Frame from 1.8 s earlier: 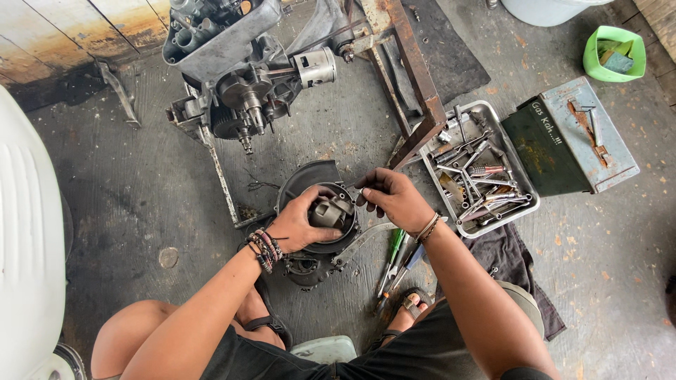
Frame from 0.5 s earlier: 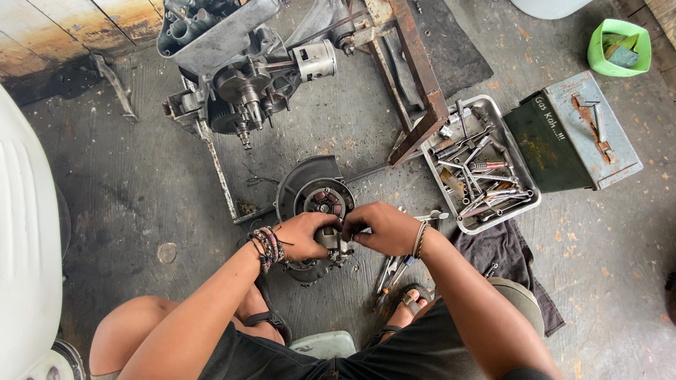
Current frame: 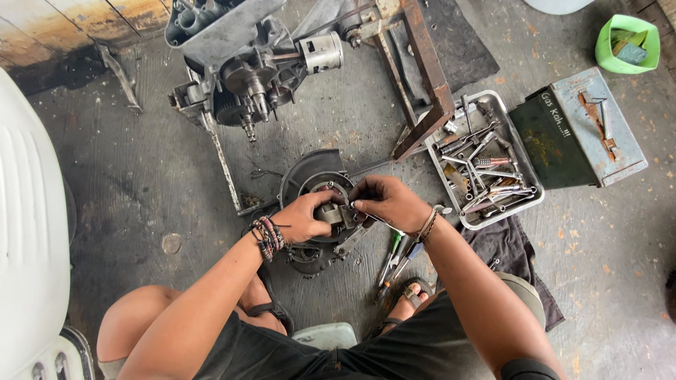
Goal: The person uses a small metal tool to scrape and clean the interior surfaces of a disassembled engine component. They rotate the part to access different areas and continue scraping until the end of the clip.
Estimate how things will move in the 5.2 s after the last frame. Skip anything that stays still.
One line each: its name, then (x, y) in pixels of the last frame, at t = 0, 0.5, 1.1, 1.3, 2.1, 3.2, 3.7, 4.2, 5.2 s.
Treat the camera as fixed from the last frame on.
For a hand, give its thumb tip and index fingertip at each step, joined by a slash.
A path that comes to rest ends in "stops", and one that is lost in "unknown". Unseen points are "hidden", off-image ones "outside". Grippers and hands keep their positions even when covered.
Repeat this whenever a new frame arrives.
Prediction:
small grey metal engine component: (336, 215) (335, 233) (337, 219) (336, 216) (338, 221) (337, 227) (338, 226) (337, 215) (339, 220)
small slim metal wrench: (380, 221) (349, 231) (359, 218) (377, 226) (362, 216) (356, 224) (360, 217) (378, 224) (362, 212)
left hand: (330, 231)/(346, 207) (327, 242)/(349, 224) (333, 232)/(346, 211) (331, 229)/(346, 206) (333, 233)/(350, 212) (333, 242)/(347, 223) (334, 240)/(349, 220) (337, 231)/(348, 207) (337, 233)/(352, 213)
right hand: (354, 204)/(350, 197) (352, 229)/(347, 226) (358, 206)/(350, 200) (354, 209)/(348, 202) (361, 214)/(354, 212) (354, 219)/(348, 216) (360, 214)/(353, 210) (354, 202)/(349, 197) (359, 204)/(351, 201)

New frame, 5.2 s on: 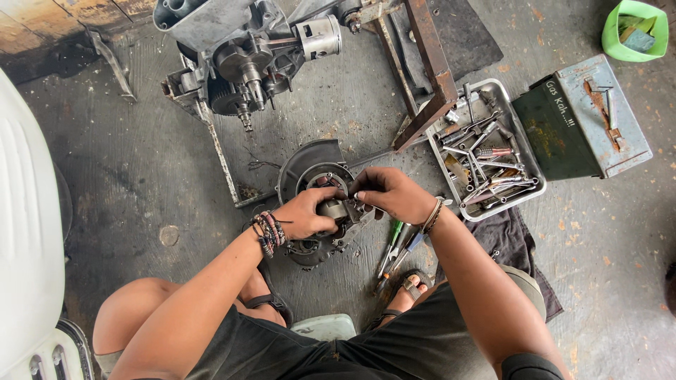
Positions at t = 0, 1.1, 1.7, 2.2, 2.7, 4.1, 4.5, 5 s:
small slim metal wrench: (361, 202) (361, 207) (356, 211) (357, 219) (369, 182) (361, 193) (358, 201) (358, 214)
left hand: (336, 224)/(351, 203) (333, 233)/(348, 212) (333, 223)/(348, 204) (335, 235)/(351, 216) (337, 201)/(344, 183) (343, 212)/(347, 183) (334, 218)/(346, 196) (335, 232)/(351, 210)
right hand: (359, 194)/(350, 190) (363, 203)/(352, 201) (354, 200)/(347, 198) (359, 216)/(350, 217) (370, 178)/(361, 171) (357, 187)/(349, 181) (352, 192)/(345, 188) (359, 213)/(353, 215)

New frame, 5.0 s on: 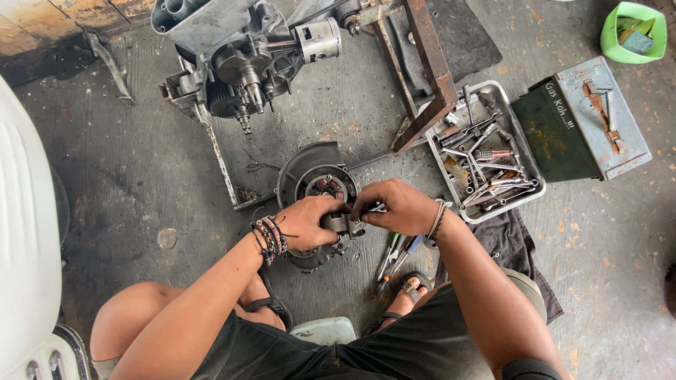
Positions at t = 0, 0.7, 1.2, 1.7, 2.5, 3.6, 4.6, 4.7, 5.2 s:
small grey metal engine component: (340, 224) (337, 210) (339, 223) (340, 214) (337, 218) (336, 214) (331, 191) stops
small slim metal wrench: (359, 220) (379, 218) (358, 219) (363, 203) (359, 215) (357, 211) (368, 181) (367, 180) (363, 184)
left hand: (337, 237)/(352, 215) (341, 223)/(349, 197) (332, 235)/(346, 214) (339, 227)/(352, 203) (336, 230)/(347, 209) (332, 227)/(346, 206) (348, 206)/(331, 173) (341, 209)/(329, 173) (340, 202)/(326, 171)
right hand: (361, 218)/(354, 220) (357, 195)/(351, 189) (357, 215)/(351, 217) (362, 193)/(351, 189) (356, 210)/(351, 209) (355, 207)/(351, 203) (372, 177)/(364, 171) (373, 174)/(365, 168) (358, 181)/(360, 173)

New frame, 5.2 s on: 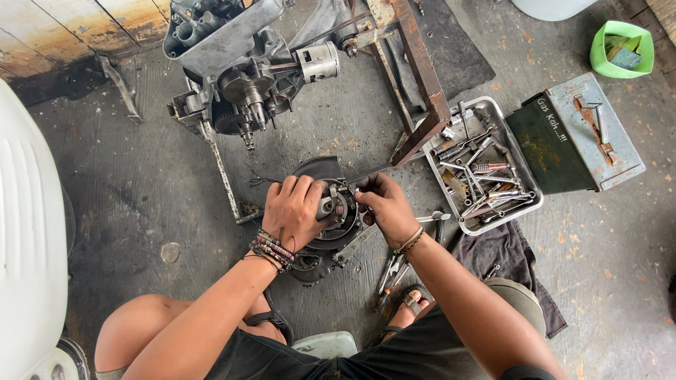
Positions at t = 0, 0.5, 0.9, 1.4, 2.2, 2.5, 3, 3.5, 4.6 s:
small slim metal wrench: (360, 197) (367, 226) (360, 230) (356, 223) (368, 225) (368, 231) (357, 199) (366, 224) (357, 223)
right hand: (356, 194)/(358, 187) (345, 194)/(349, 194) (343, 196)/(349, 198) (346, 204)/(350, 197) (345, 200)/(350, 197) (344, 201)/(351, 196) (353, 199)/(357, 191) (348, 196)/(349, 196) (345, 207)/(349, 195)

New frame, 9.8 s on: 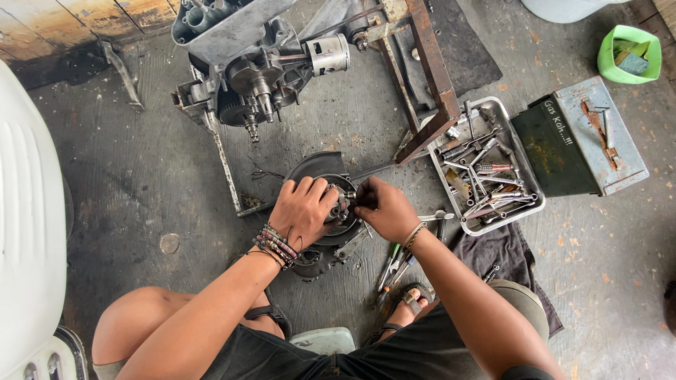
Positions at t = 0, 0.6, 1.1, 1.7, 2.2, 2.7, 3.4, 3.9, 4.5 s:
small grey metal engine component: (338, 205) (335, 205) (338, 203) (337, 204) (337, 204) (336, 207) (329, 197) (329, 193) (334, 200)
small slim metal wrench: (363, 220) (365, 210) (369, 225) (363, 213) (369, 226) (362, 205) (374, 185) (374, 185) (367, 184)
left hand: (333, 215)/(330, 192) (339, 214)/(330, 190) (333, 211)/(328, 190) (337, 213)/(328, 190) (334, 213)/(330, 189) (336, 214)/(332, 192) (338, 209)/(324, 179) (351, 206)/(332, 182) (353, 207)/(344, 192)
right hand: (353, 211)/(356, 198) (363, 208)/(364, 194) (357, 208)/(356, 197) (361, 210)/(363, 195) (358, 209)/(357, 194) (358, 211)/(363, 198) (378, 194)/(375, 180) (358, 186)/(361, 173) (361, 186)/(355, 177)

